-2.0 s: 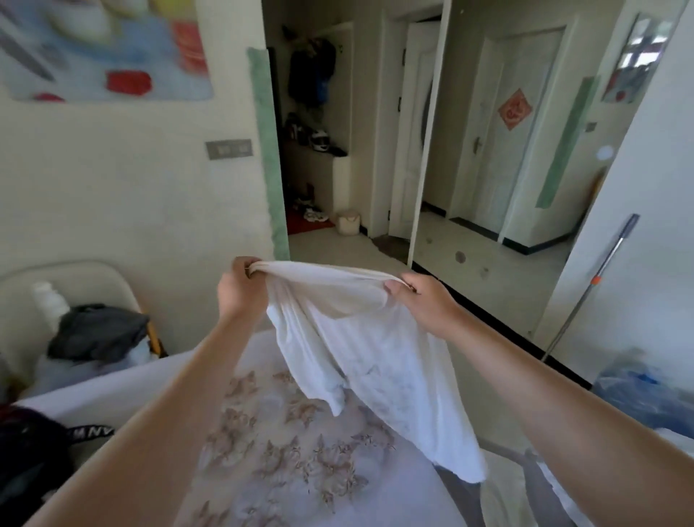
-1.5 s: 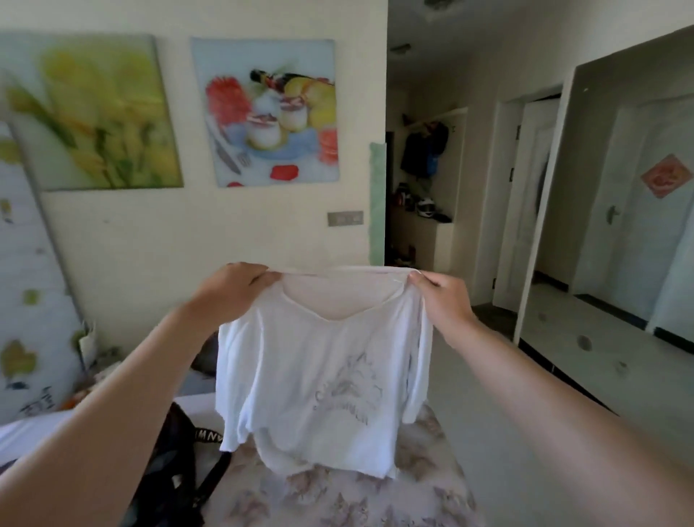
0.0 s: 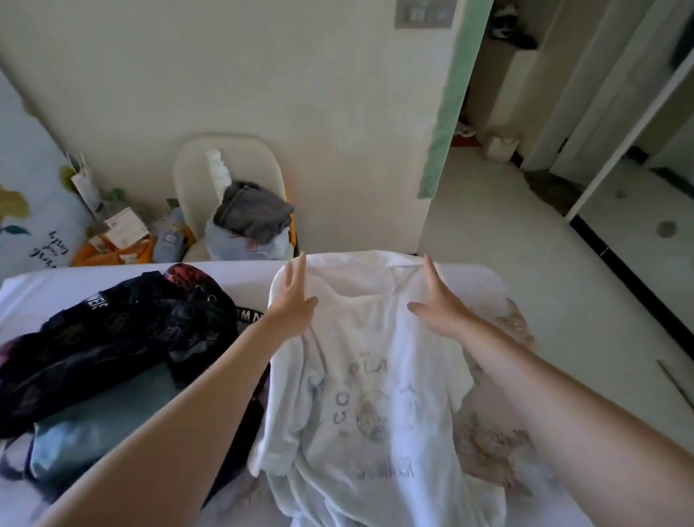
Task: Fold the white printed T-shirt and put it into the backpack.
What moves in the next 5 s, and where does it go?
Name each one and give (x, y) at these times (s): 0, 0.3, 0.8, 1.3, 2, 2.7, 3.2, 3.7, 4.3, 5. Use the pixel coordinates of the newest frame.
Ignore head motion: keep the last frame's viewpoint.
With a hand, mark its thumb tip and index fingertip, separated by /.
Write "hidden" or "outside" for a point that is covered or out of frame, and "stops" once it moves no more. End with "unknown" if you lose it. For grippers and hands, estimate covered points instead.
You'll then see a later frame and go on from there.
white printed T-shirt: (369, 397) (365, 411) (368, 400) (372, 384) (378, 438) (386, 454) (387, 410) (384, 405) (394, 385) (406, 392)
left hand: (310, 296)/(301, 255) (338, 406)/(341, 393) (326, 454)/(331, 456) (358, 456)/(366, 417) (351, 507)/(340, 522) (420, 416)/(424, 382) (387, 322)/(374, 313) (376, 313)/(374, 310) (400, 302)/(397, 286) (351, 348)/(342, 340)
right hand: (411, 302)/(427, 259) (377, 412)/(377, 381) (417, 461)/(415, 466) (415, 491)/(414, 450) (455, 483)/(452, 496) (471, 397)/(464, 368) (473, 356)/(477, 336) (474, 338)/(479, 338) (454, 334)/(448, 317) (396, 331)/(388, 320)

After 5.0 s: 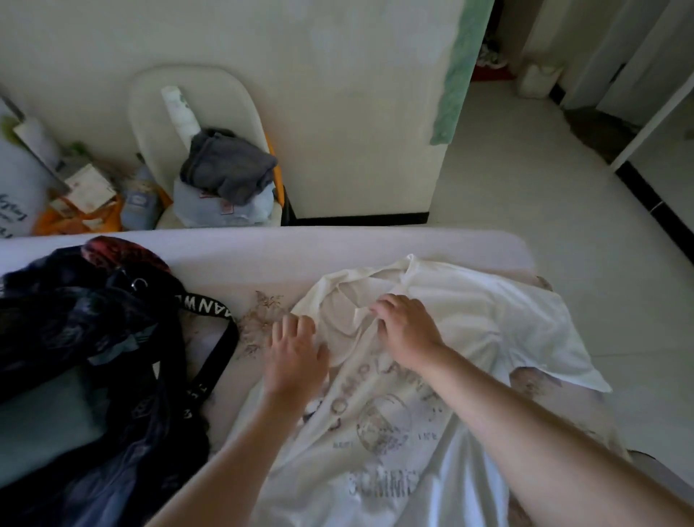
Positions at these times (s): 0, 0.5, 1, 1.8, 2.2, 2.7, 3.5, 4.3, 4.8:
white printed T-shirt: (390, 407) (368, 408) (360, 399) (353, 470) (327, 524) (344, 508) outside (399, 411) (423, 516)
left hand: (320, 348)/(309, 337) (203, 314)/(210, 313) (296, 345)/(289, 315) outside outside outside outside (338, 498)/(356, 493) (385, 516)/(390, 496)
right hand: (382, 323)/(373, 308) (351, 283)/(356, 284) (346, 318)/(347, 284) outside/(287, 521) outside outside outside (505, 508)/(477, 479) (512, 504)/(491, 475)

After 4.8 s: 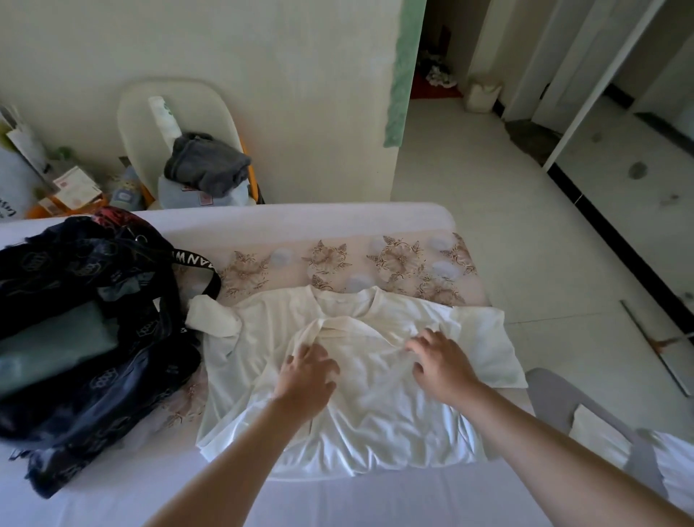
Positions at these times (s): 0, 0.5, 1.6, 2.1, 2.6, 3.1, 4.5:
white printed T-shirt: (360, 380) (355, 373) (357, 359) (341, 355) (348, 353) (351, 354) (339, 380)
left hand: (333, 379)/(337, 370) (289, 315)/(308, 312) (319, 279)/(318, 268) (257, 289)/(262, 287) (327, 360)/(335, 336) (356, 425)/(365, 393) (187, 459)/(189, 427)
right hand: (420, 366)/(408, 352) (434, 298)/(433, 292) (431, 304)/(432, 283) (358, 349)/(358, 318) (429, 379)/(447, 372) (461, 405)/(466, 408) (361, 451)/(343, 435)

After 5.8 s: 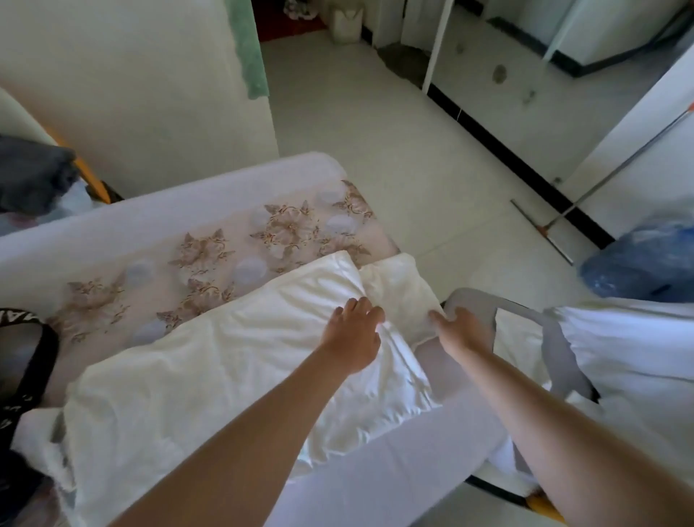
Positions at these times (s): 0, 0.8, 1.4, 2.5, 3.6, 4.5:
white printed T-shirt: (249, 380) (232, 380) (229, 384) (210, 440) (202, 417) (279, 371)
left hand: (378, 330)/(380, 314) (313, 299)/(318, 289) (309, 353)/(326, 338) (176, 391)/(211, 361) (247, 419)/(227, 390) (143, 433)/(127, 380)
right hand: (436, 309)/(449, 321) (384, 375)/(369, 356) (351, 408)/(341, 394) (261, 419)/(255, 396) (254, 421)/(244, 373) (215, 410)/(189, 380)

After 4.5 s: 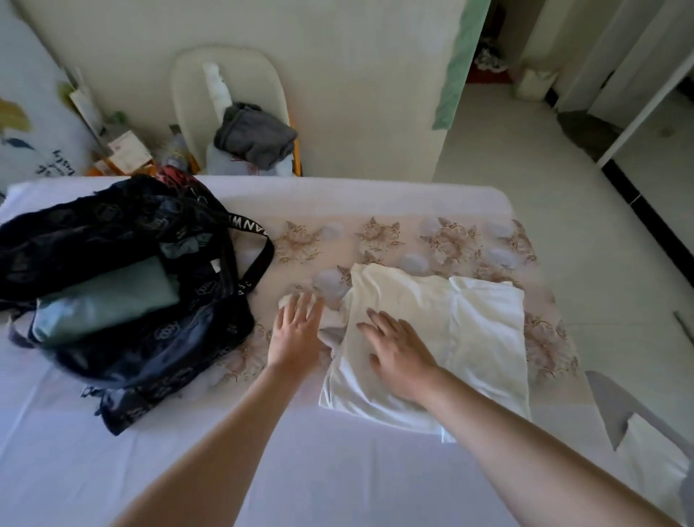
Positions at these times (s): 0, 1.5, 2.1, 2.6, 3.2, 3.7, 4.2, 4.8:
white printed T-shirt: (428, 348) (416, 352) (403, 349) (400, 345) (417, 371) (422, 371) (415, 370) (428, 371)
left hand: (314, 343)/(319, 300) (244, 375)/(270, 351) (280, 407)/(281, 377) (243, 390)/(223, 386) (366, 362)/(370, 346) (342, 397)/(347, 390) (328, 384)/(326, 387) (354, 370)/(353, 364)
right hand: (372, 352)/(360, 320) (326, 339)/(308, 324) (313, 359)/(304, 331) (264, 342)/(249, 307) (408, 321)/(388, 325) (409, 355)/(396, 369) (337, 301)/(341, 300) (391, 314)/(381, 314)

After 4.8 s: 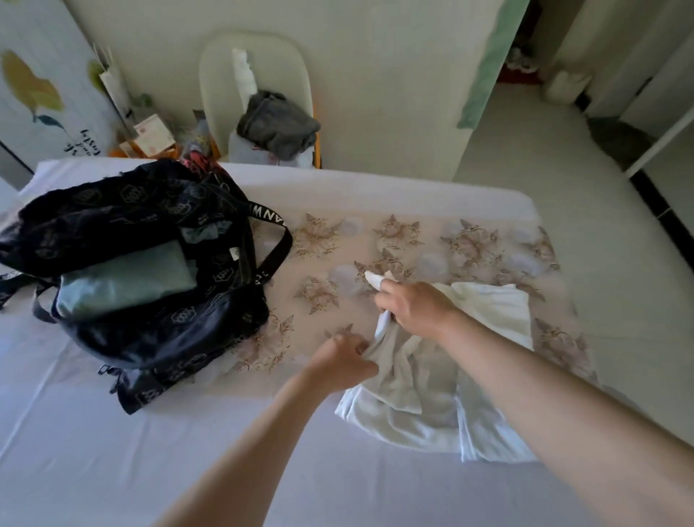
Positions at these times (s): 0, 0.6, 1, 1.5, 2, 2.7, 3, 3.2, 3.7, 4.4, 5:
white printed T-shirt: (445, 375) (492, 369) (477, 381) (470, 376) (461, 365) (459, 368) (460, 363) (457, 358) (447, 354) (452, 375) (452, 376)
left hand: (369, 368)/(368, 361) (487, 404)/(498, 383) (482, 448)/(486, 408) (427, 351)/(435, 328) (388, 359)/(388, 368) (398, 338)/(413, 318) (415, 300)/(413, 303) (409, 286)/(417, 284) (411, 338)/(415, 313) (350, 393)/(385, 376) (433, 390)/(421, 343)
right hand: (408, 314)/(398, 313) (540, 396)/(531, 372) (517, 399)/(511, 384) (516, 370)/(498, 346) (533, 422)/(546, 430) (519, 396)/(525, 362) (546, 349)/(541, 358) (531, 348)/(540, 336) (489, 357)/(490, 328) (520, 450)/(495, 397) (489, 380)/(481, 343)

